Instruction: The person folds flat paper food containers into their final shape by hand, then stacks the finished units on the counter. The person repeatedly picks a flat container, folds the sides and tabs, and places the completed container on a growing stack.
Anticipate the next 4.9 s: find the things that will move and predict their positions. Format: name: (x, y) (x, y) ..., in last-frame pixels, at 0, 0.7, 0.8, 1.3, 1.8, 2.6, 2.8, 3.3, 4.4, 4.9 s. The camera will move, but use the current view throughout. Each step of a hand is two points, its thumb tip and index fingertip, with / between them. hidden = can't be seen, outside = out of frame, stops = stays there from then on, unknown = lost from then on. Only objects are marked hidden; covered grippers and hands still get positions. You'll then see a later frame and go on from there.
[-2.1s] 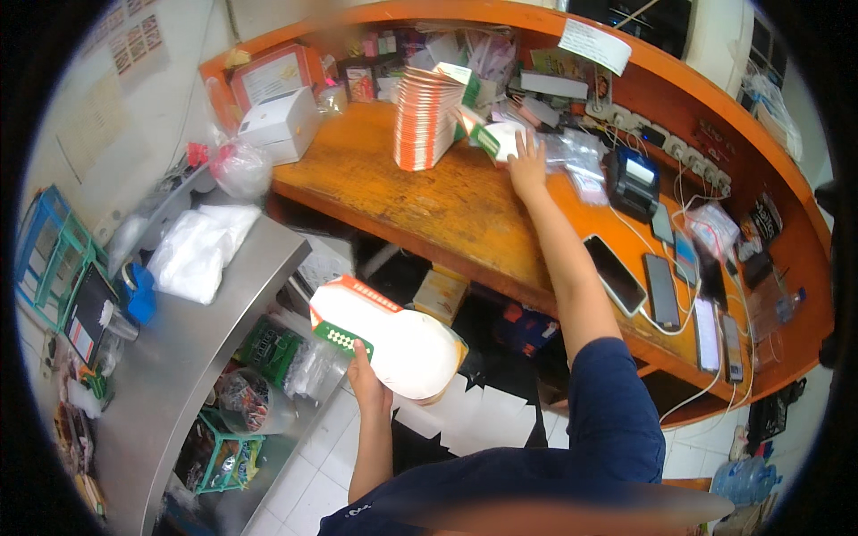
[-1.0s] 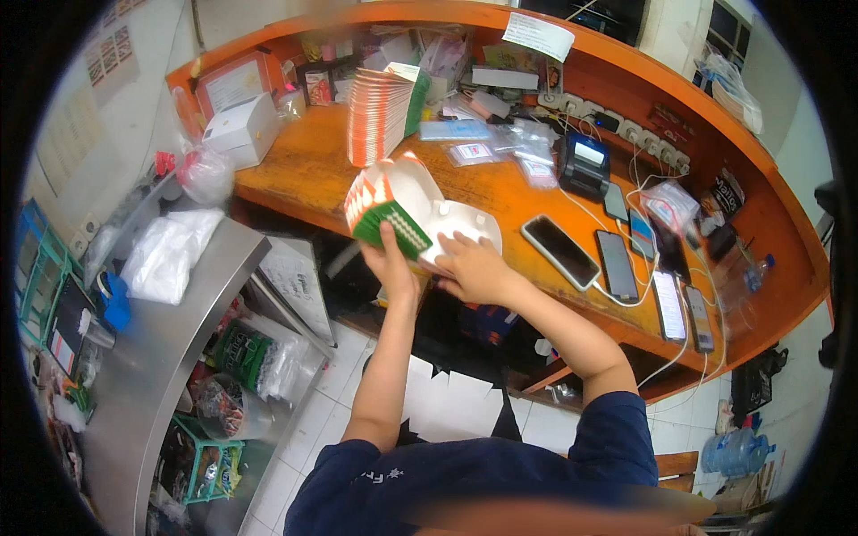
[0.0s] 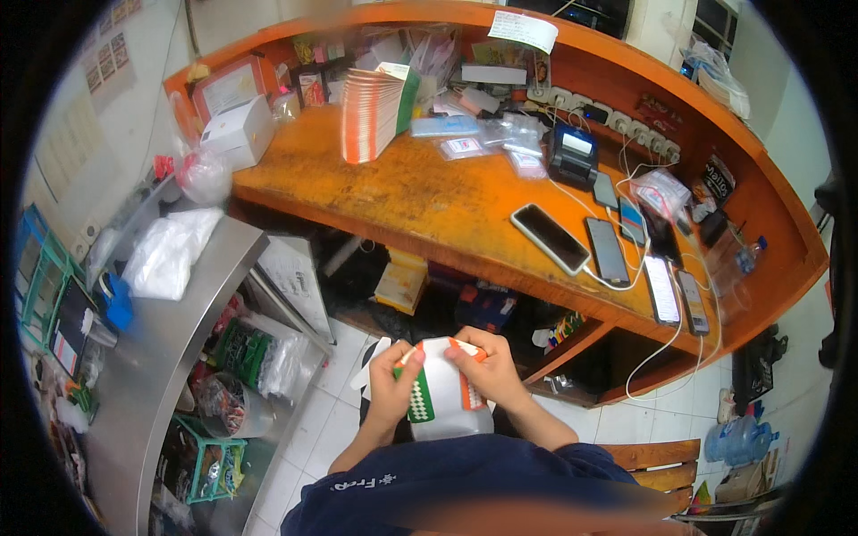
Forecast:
stack of folded paper food containers: (444, 389) (476, 189) (495, 148) (470, 158) stops
foldable printed paper food container: (369, 368) (434, 390) (435, 390) (433, 402) (437, 406) (427, 357) (443, 347) (421, 351) (456, 361) (462, 357)
foldable printed paper food container: hidden hidden hidden hidden hidden (453, 376) (430, 357) (466, 384) (406, 364) (406, 364)
left hand: (420, 351)/(417, 367) (400, 345)/(376, 331) (402, 366)/(369, 349) (393, 396)/(379, 381) (386, 398)/(371, 386) (391, 377)/(362, 360) (425, 397)/(416, 366) (456, 440)/(436, 402) (431, 391)/(436, 382) (438, 399)/(445, 397)
right hand: (445, 357)/(446, 355) (530, 169)/(526, 178) (535, 160)/(529, 170) (459, 403)/(465, 364) (471, 399)/(471, 386) (479, 388)/(467, 384) (472, 374)/(456, 372) (456, 363)/(449, 354) (454, 403)/(461, 377) (455, 403)/(456, 390)

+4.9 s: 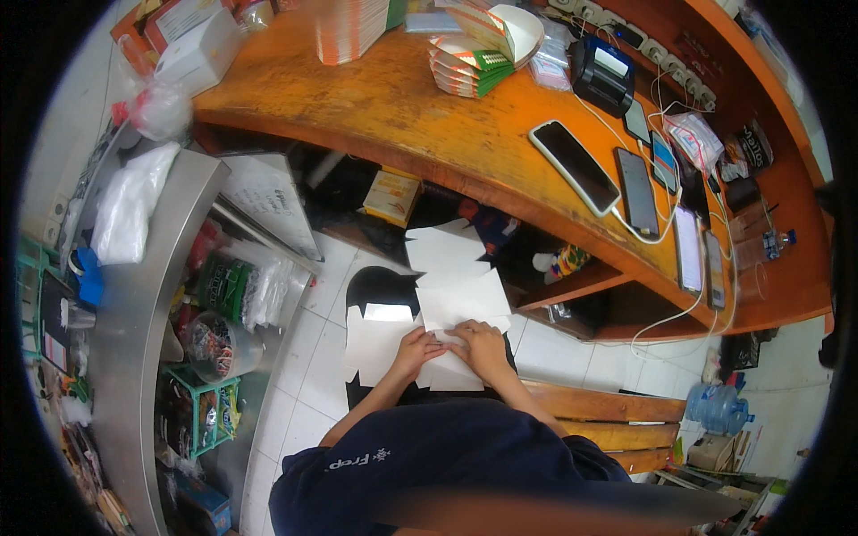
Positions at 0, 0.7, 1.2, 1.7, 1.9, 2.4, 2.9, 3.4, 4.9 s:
foldable printed paper food container: (459, 288) (472, 301) (483, 304) (448, 298) (466, 278) (495, 300) (484, 340) (495, 353) (494, 343)
left hand: (431, 334)/(439, 330) (428, 318)/(429, 315) (442, 326)/(442, 323) (425, 324)/(403, 297) (434, 339)/(436, 306) (436, 336)/(439, 322) (436, 330)/(435, 319) (449, 342)/(440, 318) (448, 346)/(435, 342)
right hand: (449, 343)/(450, 328) (450, 324)/(448, 329) (450, 327)/(447, 325) (435, 342)/(433, 334) (449, 318)/(457, 305) (464, 317)/(466, 307) (448, 326)/(445, 319) (465, 320)/(461, 313) (445, 351)/(450, 337)

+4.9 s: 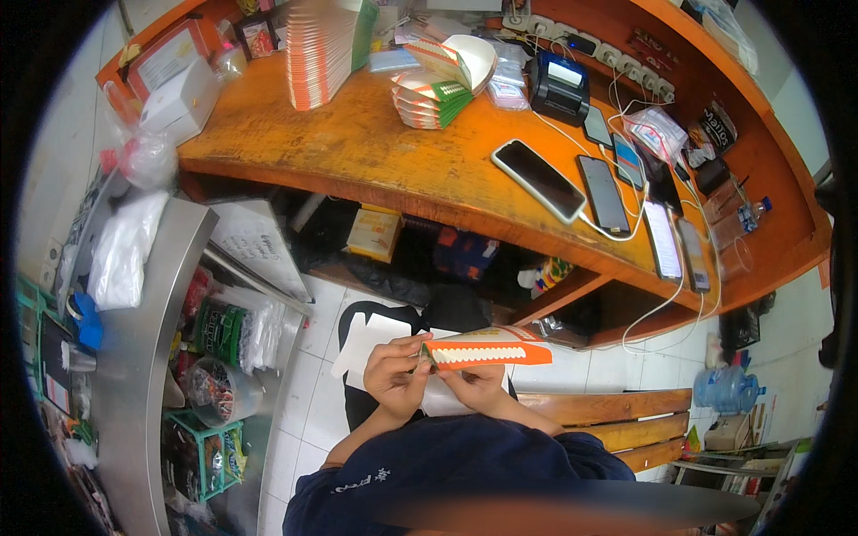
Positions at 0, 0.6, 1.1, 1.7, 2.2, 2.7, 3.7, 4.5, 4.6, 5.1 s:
foldable printed paper food container: (480, 355) (463, 341) (415, 330) (407, 334) (411, 341) (408, 318) (394, 359) (432, 327) stops
left hand: (436, 363)/(424, 360) (430, 363)/(424, 334) (387, 315)/(386, 309) (420, 334)/(416, 332) (433, 342)/(427, 332) (367, 318)/(372, 309) (421, 360)/(406, 333) (446, 351)/(448, 349) (450, 355)/(453, 352) (452, 364)/(438, 344)
right hand: (435, 369)/(438, 355) (428, 355)/(440, 332) (444, 333)/(443, 325) (445, 331)/(443, 324) (442, 340)/(439, 332) (442, 339)/(449, 304) (438, 343)/(438, 331) (463, 349)/(466, 334) (458, 350)/(462, 339) (459, 355)/(464, 340)

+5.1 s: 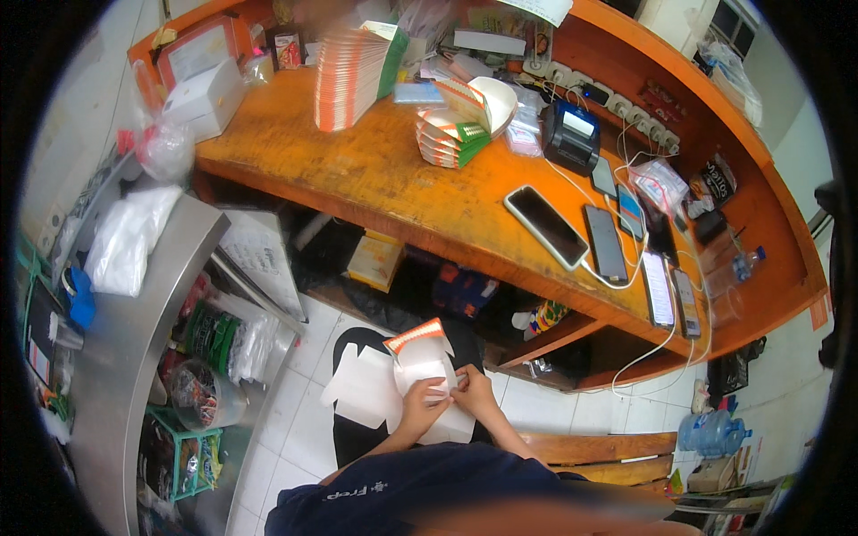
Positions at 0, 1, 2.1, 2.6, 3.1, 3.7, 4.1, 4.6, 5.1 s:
foldable printed paper food container: (424, 362) (433, 399) (561, 179) stops
foldable printed paper food container: (394, 398) (394, 398) (418, 406) (440, 335) (440, 347) (462, 347) (474, 361) (450, 347) (471, 356)
left hand: (444, 397)/(432, 376) (404, 382)/(411, 379) (372, 382)/(357, 365) (368, 354)/(350, 350) (417, 376)/(433, 379) (429, 385)/(428, 385) (435, 388)/(436, 384) (423, 389)/(427, 387) (431, 390)/(435, 388)
right hand: (451, 388)/(458, 375) (444, 374)/(447, 376) (468, 341)/(487, 304) (463, 348)/(482, 329) (429, 394)/(436, 378) (436, 379)/(431, 385) (440, 381)/(439, 379) (444, 393)/(445, 384) (442, 392)/(442, 385)

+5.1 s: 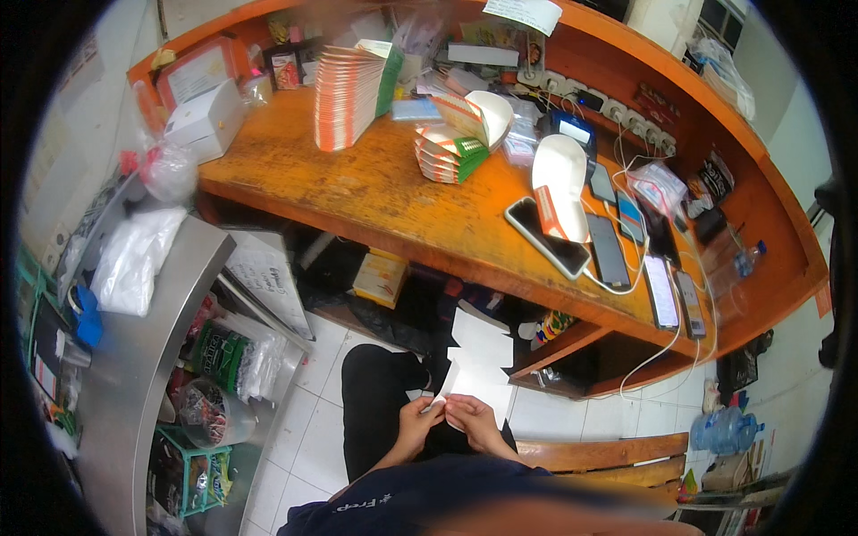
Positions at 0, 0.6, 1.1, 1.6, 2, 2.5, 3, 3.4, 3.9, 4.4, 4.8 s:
foldable printed paper food container: (477, 368) (473, 369) (479, 372) (456, 379) (474, 384) (471, 411) (488, 389) (487, 387) (493, 394) (485, 397) (483, 399)
left hand: (440, 403)/(443, 401) (436, 403)/(440, 404) (445, 410)/(446, 405) (434, 397)/(427, 384) (451, 415)/(460, 397) (430, 401)/(433, 401) (453, 415)/(447, 395) (443, 406)/(441, 393) (444, 412)/(446, 406) (439, 410)/(441, 404) (442, 401)/(439, 388)
right hand: (451, 405)/(450, 398) (455, 406)/(452, 401) (452, 404)/(450, 400) (435, 432)/(434, 418) (466, 397)/(468, 384) (444, 409)/(442, 401) (452, 398)/(450, 392) (452, 401)/(451, 392) (463, 402)/(463, 391) (466, 401)/(463, 390) (451, 408)/(453, 404)

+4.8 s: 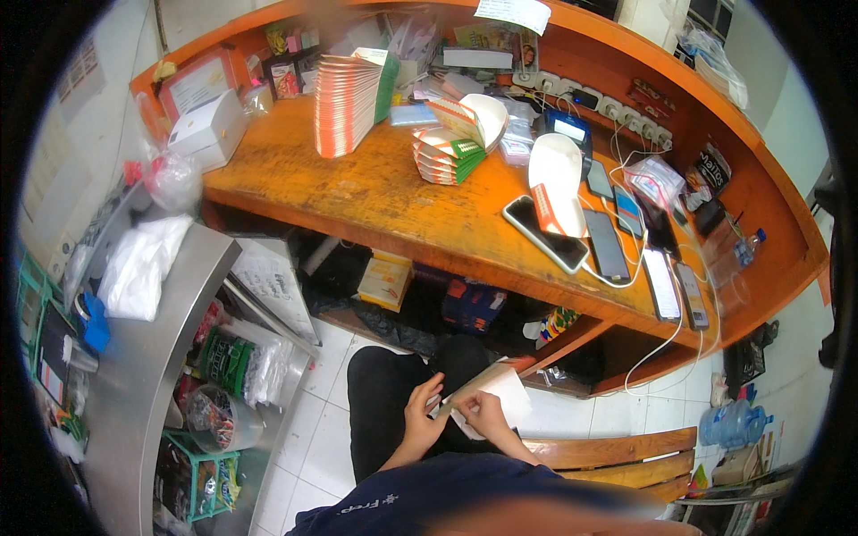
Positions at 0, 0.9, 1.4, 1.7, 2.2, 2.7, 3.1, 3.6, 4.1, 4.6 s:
foldable printed paper food container: (488, 397) (459, 399) (478, 390) (474, 396) (446, 396) (445, 374) (432, 397) (416, 388) (406, 356) (401, 374)
left hand: (447, 399)/(443, 386) (432, 390)/(432, 387) (445, 393)/(448, 380) (432, 399)/(449, 373) (415, 369)/(405, 375) (432, 373)/(433, 365) (446, 392)/(440, 383) (420, 386)/(418, 376) (370, 366)/(374, 355) (431, 381)/(417, 365)
right hand: (457, 406)/(459, 403) (460, 390)/(460, 384) (453, 386)/(454, 376) (446, 398)/(443, 389) (467, 373)/(479, 357) (460, 378)/(462, 374) (456, 380)/(454, 377) (438, 408)/(426, 385) (453, 389)/(461, 371) (458, 381)/(459, 376)

